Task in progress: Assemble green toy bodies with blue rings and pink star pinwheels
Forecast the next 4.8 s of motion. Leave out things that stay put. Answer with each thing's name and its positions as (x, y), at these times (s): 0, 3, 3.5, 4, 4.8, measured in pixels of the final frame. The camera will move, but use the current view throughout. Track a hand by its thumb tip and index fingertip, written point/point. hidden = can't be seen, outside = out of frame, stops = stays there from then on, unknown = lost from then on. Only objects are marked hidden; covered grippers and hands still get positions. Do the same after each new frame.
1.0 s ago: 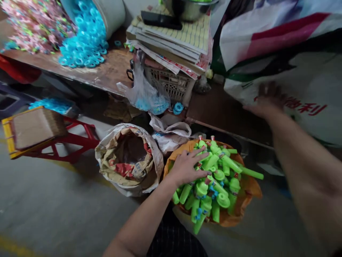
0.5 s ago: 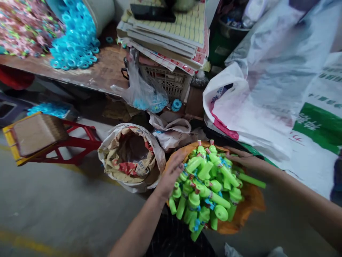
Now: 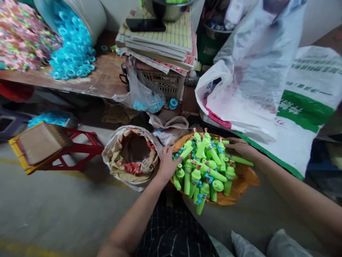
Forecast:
orange sack of green toy bodies: (209, 170) hidden outside outside outside

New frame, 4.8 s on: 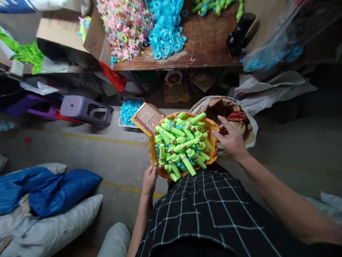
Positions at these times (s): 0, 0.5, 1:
left hand: (157, 164)/(156, 173) (150, 159)/(145, 152) (155, 146)/(154, 142)
right hand: (212, 131)/(217, 117) (203, 147)/(215, 134) (200, 137)/(204, 126)

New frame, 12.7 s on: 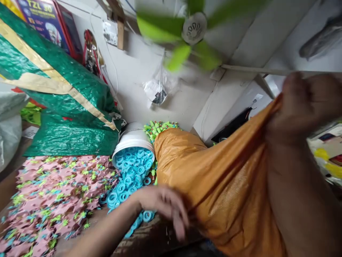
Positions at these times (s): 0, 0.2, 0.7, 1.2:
orange sack of green toy bodies: (219, 189) (224, 195) (241, 197) (244, 201)
left hand: (185, 217)/(193, 224) (218, 155)/(212, 129) (239, 127)/(228, 134) (240, 122)/(231, 130)
right hand: (283, 79)/(278, 94) (273, 78)/(279, 106) (301, 213)/outside outside

